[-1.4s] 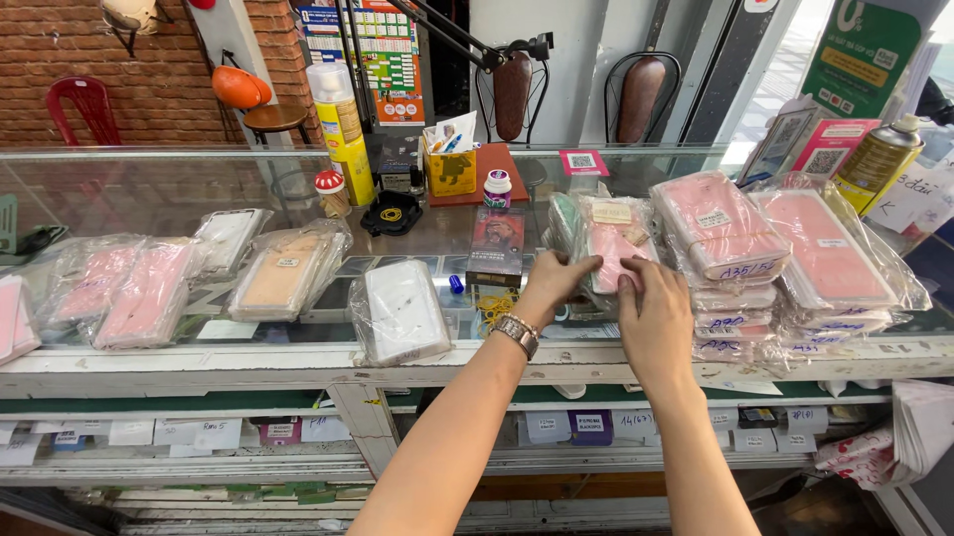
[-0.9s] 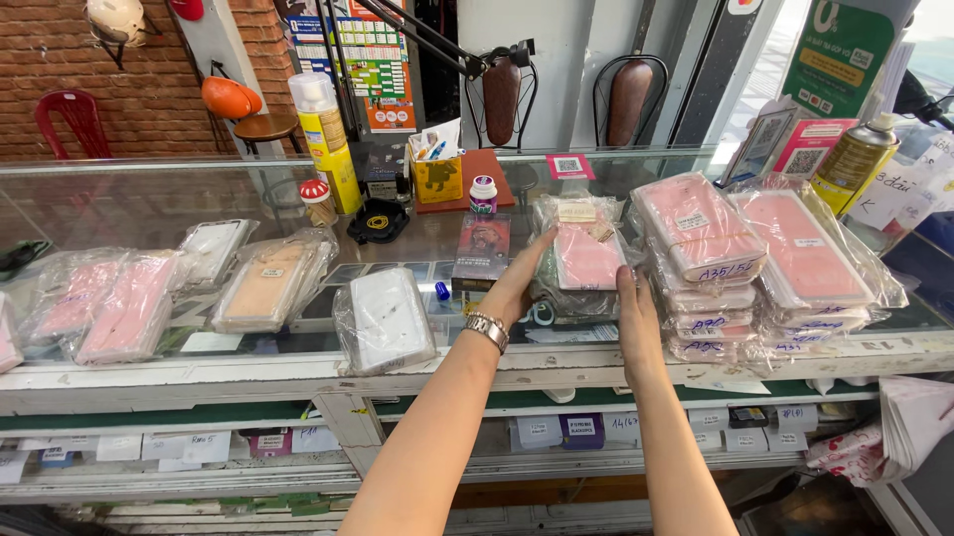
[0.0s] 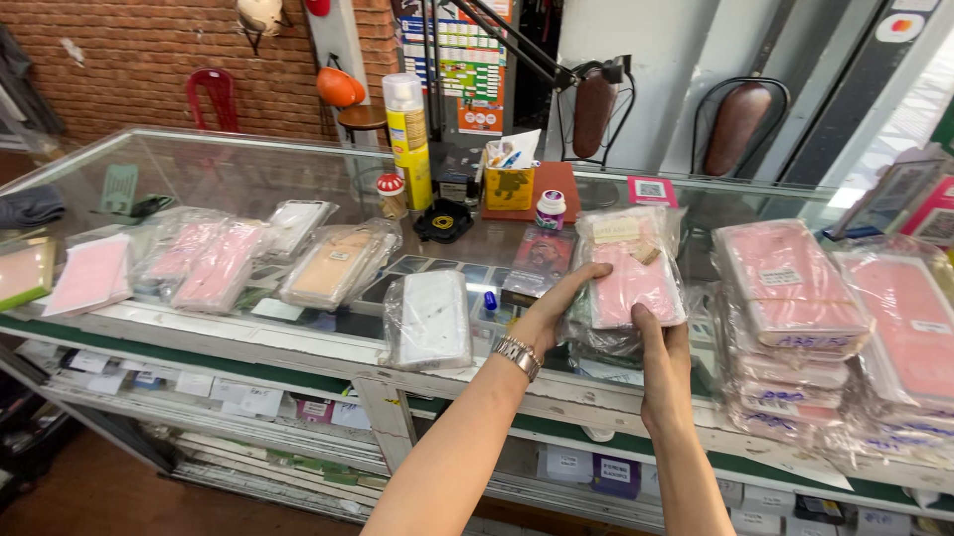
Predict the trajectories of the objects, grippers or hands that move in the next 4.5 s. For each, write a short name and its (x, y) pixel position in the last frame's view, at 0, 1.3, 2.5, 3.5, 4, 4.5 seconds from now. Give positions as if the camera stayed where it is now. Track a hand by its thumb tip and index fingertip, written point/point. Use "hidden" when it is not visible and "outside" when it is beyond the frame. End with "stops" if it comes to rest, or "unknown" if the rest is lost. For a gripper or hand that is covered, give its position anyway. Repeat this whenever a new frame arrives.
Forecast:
bagged pink phone cases with paper label: (629, 280) (611, 310) (620, 343) stops
bagged green phone cases with white sticker: hidden hidden hidden (386, 337) (363, 349) (317, 371)
plain green phone case in clear bag: hidden (340, 285) (339, 321) (306, 351) (288, 371) (250, 397)
left hand: (606, 266)/(620, 272) (343, 288)/(305, 268) (334, 315)/(360, 312) (290, 333)/(318, 325) (272, 342)/(298, 331) (221, 376)/(255, 354)
right hand: (642, 310)/(655, 291) (622, 317)/(648, 315) (424, 313)/(440, 268) (402, 282)/(418, 297) (368, 296)/(373, 294) (317, 306)/(317, 292)

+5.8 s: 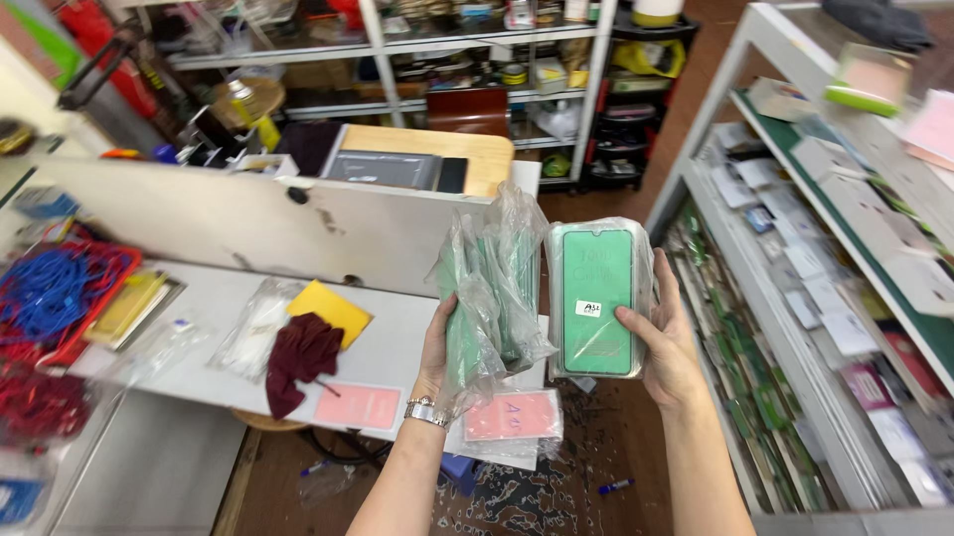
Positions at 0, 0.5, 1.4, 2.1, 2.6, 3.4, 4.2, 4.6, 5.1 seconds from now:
bagged green phone cases with white sticker: (598, 299) (471, 289) (422, 336) (335, 344) (335, 344) hidden hidden hidden hidden
bagged green phone cases marked F7: (516, 280) (350, 298) (211, 236) (60, 185) (295, 296) (40, 291) stops
thick bag of green phone cases: hidden hidden (203, 247) (182, 229) (161, 241) (123, 302) (126, 291) (35, 283) (48, 282)
plain green phone case in clear bag: (465, 325) (377, 354) (281, 321) (299, 311) (276, 318) (372, 331) (411, 333) (457, 330) (419, 325)
left hand: (454, 294)/(487, 293) (358, 333)/(387, 319) (264, 309)/(292, 301) (282, 297)/(309, 289) (265, 305)/(294, 302) (329, 280)/(369, 301) (316, 293)/(361, 301) (303, 290)/(339, 294) (291, 292)/(330, 298)
right hand: (617, 313)/(657, 254) (507, 296)/(523, 232) (439, 339)/(460, 325) (394, 275)/(403, 260) (429, 326)/(441, 319) (395, 324)/(405, 323) (414, 326)/(413, 323) (460, 319)/(456, 316) (419, 315)/(429, 306)

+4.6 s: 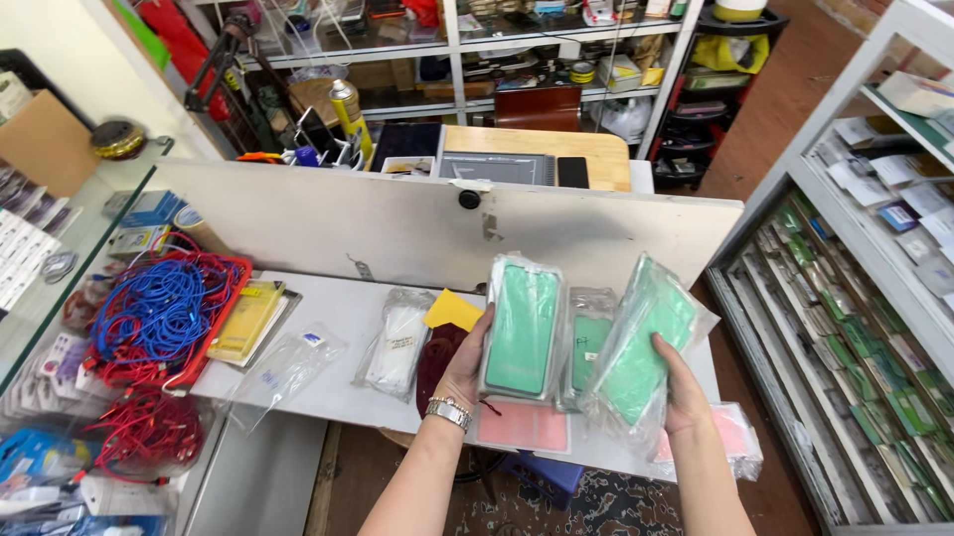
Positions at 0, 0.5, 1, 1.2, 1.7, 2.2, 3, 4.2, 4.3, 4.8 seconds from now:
thick bag of green phone cases: (523, 329) (502, 332) (520, 360) (516, 363) (505, 375) stops
bagged green phone case with handwriting: hidden (619, 270) (628, 268) (624, 256) (552, 342) (521, 324) (559, 329) (572, 375) stops
plain green phone case in clear bag: (645, 350) (612, 345) (621, 348) (623, 339) (542, 344) (478, 376) (483, 347) (498, 331) (512, 325) (520, 292)
left hand: (491, 308)/(523, 312) (472, 310)/(502, 315) (517, 352)/(503, 340) (528, 320)/(509, 310) (538, 307)/(549, 307) (524, 312)/(578, 325) (487, 315)/(521, 315) (492, 301)/(512, 301) (488, 295)/(496, 289) (483, 282)/(485, 264)
right hand: (656, 339)/(636, 335) (620, 336)/(615, 324) (632, 331)/(625, 323) (630, 325)/(623, 318) (595, 307)/(567, 310) (610, 304)/(600, 295) (608, 300)/(609, 290) (555, 322)/(547, 306) (555, 331)/(542, 313) (600, 330)/(590, 307)

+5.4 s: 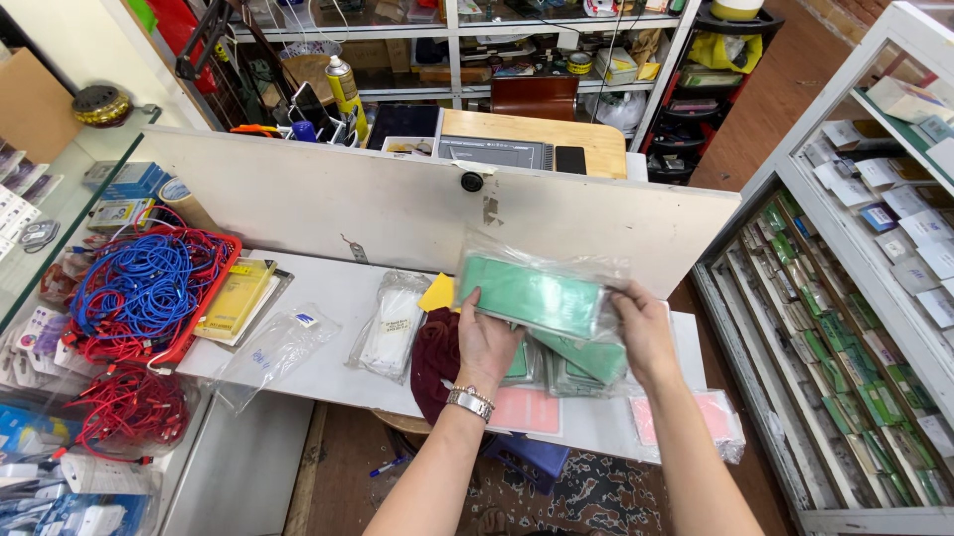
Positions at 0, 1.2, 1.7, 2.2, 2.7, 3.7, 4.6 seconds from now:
plain green phone case in clear bag: (534, 296) (548, 344) (582, 348) (645, 352) (601, 353) (521, 352) (556, 367)
left hand: (473, 290)/(501, 277) (509, 313)/(498, 289) (580, 306)/(582, 305) (625, 325)/(621, 304) (595, 292)/(588, 303) (510, 303)/(511, 298) (488, 339)/(490, 338)
right hand: (614, 298)/(601, 288) (571, 316)/(577, 312) (611, 332)/(622, 320) (669, 297)/(667, 292) (673, 271)/(688, 257) (532, 309)/(539, 290) (571, 346)/(565, 331)

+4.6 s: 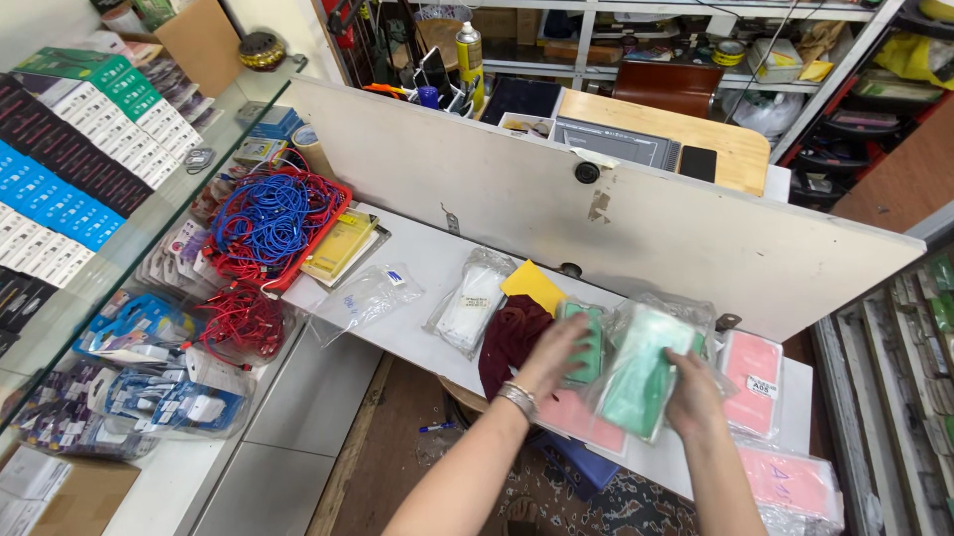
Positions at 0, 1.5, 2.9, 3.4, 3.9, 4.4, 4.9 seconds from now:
plain green phone case in clear bag: (645, 369) outside hidden hidden hidden hidden hidden
left hand: (581, 324)/(581, 324) outside outside outside unknown
right hand: (668, 352)/(663, 336) outside unknown

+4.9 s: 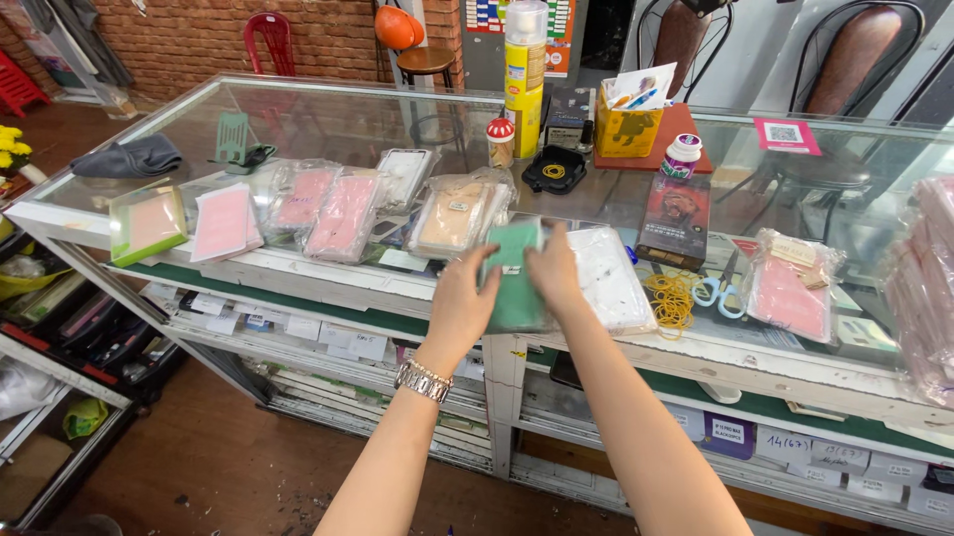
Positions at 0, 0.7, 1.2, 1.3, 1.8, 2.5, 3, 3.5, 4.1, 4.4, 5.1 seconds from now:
plain green phone case in clear bag: (498, 268) (498, 268) (512, 279) (507, 287) (258, 439) outside outside outside outside outside hidden
flat green phone case bag with white sticker: (516, 274) (591, 234) (596, 288) (585, 293) (408, 382) outside outside outside outside outside outside
left hand: (499, 267)/(495, 248) (470, 272)/(470, 264) (504, 284)/(495, 282) (495, 287)/(491, 287) (317, 407)/(322, 392) outside outside outside outside outside outside
right hand: (524, 244)/(543, 216) (617, 209)/(645, 181) (621, 258)/(616, 239) (610, 261)/(605, 243) (435, 338)/(429, 312) outside outside outside outside outside outside

